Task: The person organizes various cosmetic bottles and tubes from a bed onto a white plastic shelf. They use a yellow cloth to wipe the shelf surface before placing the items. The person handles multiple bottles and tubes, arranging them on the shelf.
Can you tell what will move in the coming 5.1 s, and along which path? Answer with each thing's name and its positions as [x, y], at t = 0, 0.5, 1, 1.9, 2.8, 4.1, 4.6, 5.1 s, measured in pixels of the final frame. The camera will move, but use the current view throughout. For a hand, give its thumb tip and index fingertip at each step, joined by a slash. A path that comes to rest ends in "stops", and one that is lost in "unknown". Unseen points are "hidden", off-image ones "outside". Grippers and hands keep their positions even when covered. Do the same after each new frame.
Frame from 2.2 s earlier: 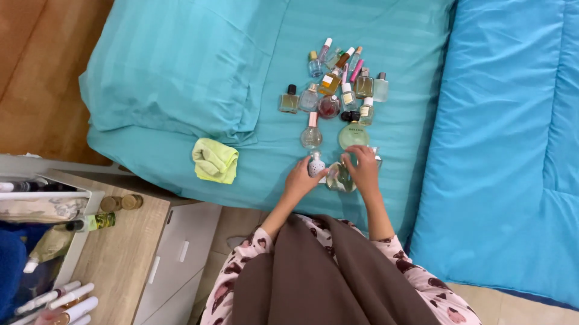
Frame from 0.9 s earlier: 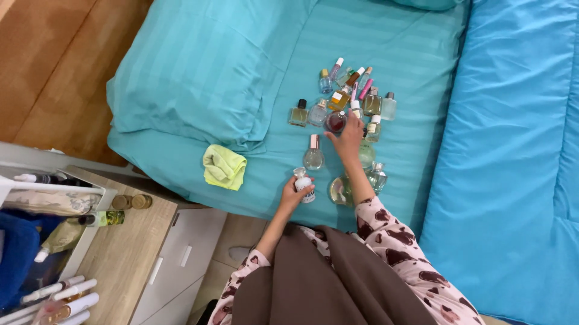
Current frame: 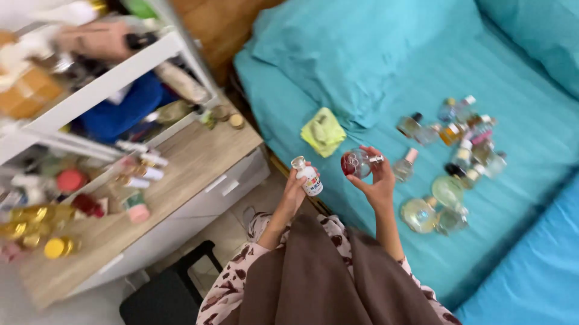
small white bottle: [308, 178] [78, 223] outside outside outside stops
round red perfume bottle: [358, 163] [137, 189] outside outside outside stops
rounded perfume bottle with rose-gold cap: [404, 167] [404, 167] [404, 167] [404, 167] [404, 167] [397, 186] [388, 180] [393, 184]
clear perfume bottle with crystal cap: [451, 219] [451, 219] [451, 219] [451, 219] [451, 219] [451, 219] [451, 219] [466, 231]
left hand: [306, 177]/[307, 163] [94, 225]/[79, 208] outside outside [20, 198]/[10, 193] [403, 190]/[400, 172] [400, 186]/[393, 174] [400, 189]/[403, 178]
right hand: [347, 179]/[370, 148] [151, 207]/[134, 162] outside outside [126, 149]/[123, 147] [461, 210]/[476, 204] [449, 204]/[475, 197] [466, 225]/[477, 225]

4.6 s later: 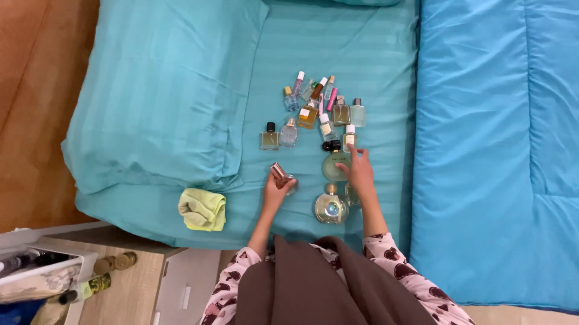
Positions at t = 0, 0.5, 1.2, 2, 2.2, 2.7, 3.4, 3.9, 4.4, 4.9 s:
rounded perfume bottle with rose-gold cap: [284, 180] [288, 182] [285, 200] [149, 299] outside outside outside outside outside outside
clear perfume bottle with crystal cap: [352, 193] [357, 189] [363, 186] [211, 242] [133, 308] outside outside outside outside outside
left hand: [294, 181]/[282, 174] [296, 183]/[291, 170] [292, 196]/[292, 186] [164, 280]/[163, 266] outside outside outside outside outside outside
right hand: [337, 166]/[349, 144] [352, 183]/[359, 177] [355, 192]/[373, 178] [215, 266]/[203, 230] outside/[117, 298] outside outside outside outside outside

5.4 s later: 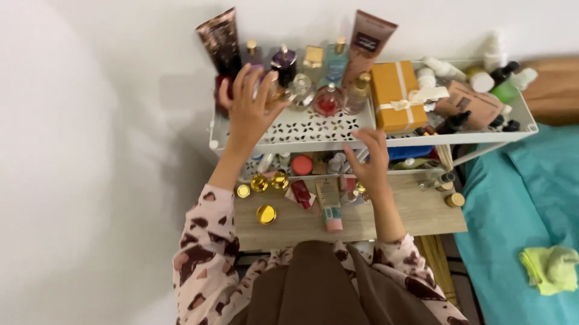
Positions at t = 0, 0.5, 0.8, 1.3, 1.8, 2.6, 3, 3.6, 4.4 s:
left hand: [287, 104]/[272, 74] [348, 181]/[347, 179] [474, 260]/[479, 259] outside outside outside outside outside outside
right hand: [346, 146]/[357, 133] outside outside outside outside outside outside outside outside

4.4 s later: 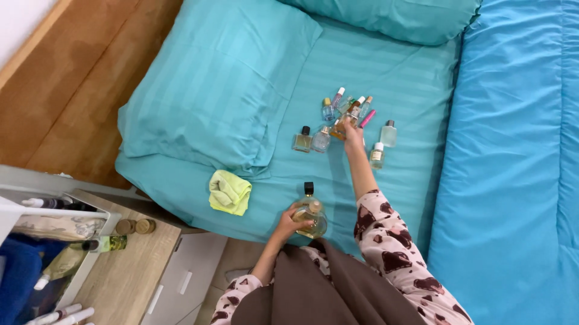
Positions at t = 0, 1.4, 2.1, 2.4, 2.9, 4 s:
round yellowish perfume bottle with gold cap: [309, 220] [282, 224] outside outside outside outside
round green perfume bottle with black cap: [308, 206] [295, 202] outside outside outside outside
rectangular brownish perfume bottle with silver cap: [349, 117] [307, 158] [94, 282] outside outside outside
square amber perfume bottle: [339, 130] [299, 150] [60, 299] outside outside outside
left hand: [312, 223]/[310, 211] [298, 217]/[297, 203] outside outside outside outside
right hand: [348, 117]/[345, 118] [298, 165]/[310, 147] [96, 301]/[72, 272] outside outside outside

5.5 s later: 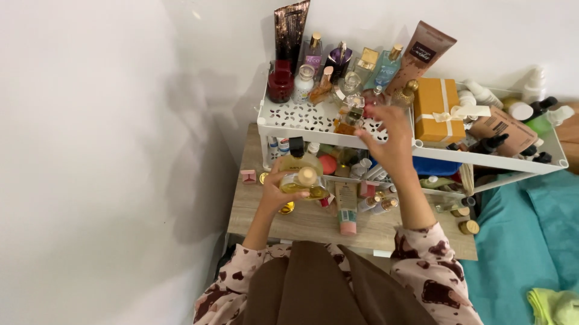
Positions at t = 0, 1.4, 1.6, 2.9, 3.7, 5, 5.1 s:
round yellowish perfume bottle with gold cap: [304, 183] [285, 91] [284, 95] [278, 107] stops
round green perfume bottle with black cap: [299, 163] [396, 114] [395, 115] [399, 117] stops
rectangular brownish perfume bottle with silver cap: [347, 122] [347, 122] [347, 122] [350, 122] [317, 112] [344, 118] [344, 118]
square amber perfume bottle: [347, 111] [347, 111] [347, 111] [356, 111] [357, 112] [392, 126] [392, 126]
left hand: [307, 194]/[302, 172] [291, 101]/[278, 87] [290, 105]/[276, 90] [356, 134]/[347, 108] [317, 112]/[318, 87] [371, 166]/[366, 157] [398, 195]/[397, 188]
right hand: [349, 140]/[367, 106] [397, 120]/[408, 109] [396, 120]/[407, 110] [363, 118]/[356, 99] [372, 114]/[367, 96] [462, 228]/[469, 222] [498, 270]/[508, 265]

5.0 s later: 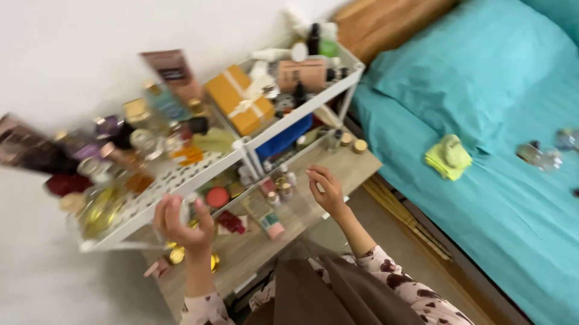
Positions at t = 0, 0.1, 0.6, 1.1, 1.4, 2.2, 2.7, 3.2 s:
square perfume bottle with black cap: [528, 152] [528, 152] [528, 152] [528, 152] [500, 174] [517, 201] [501, 194] [499, 194]
pale blue glass perfume bottle: [548, 160] [548, 160] [548, 160] [548, 160] [551, 182] outside [550, 179] [550, 181]
left hand: [196, 199]/[175, 200] [246, 196]/[236, 194] [432, 188]/[437, 178] [490, 182]/[489, 173] [496, 185]/[482, 168] [499, 209]/[502, 198] [486, 202]/[486, 190] [485, 203]/[484, 191]
right hand: [312, 177]/[309, 171] [359, 182]/[359, 174] [489, 218]/[493, 213] [515, 180]/[539, 183] [498, 189]/[515, 194] [529, 203]/[522, 196] [577, 213]/outside outside

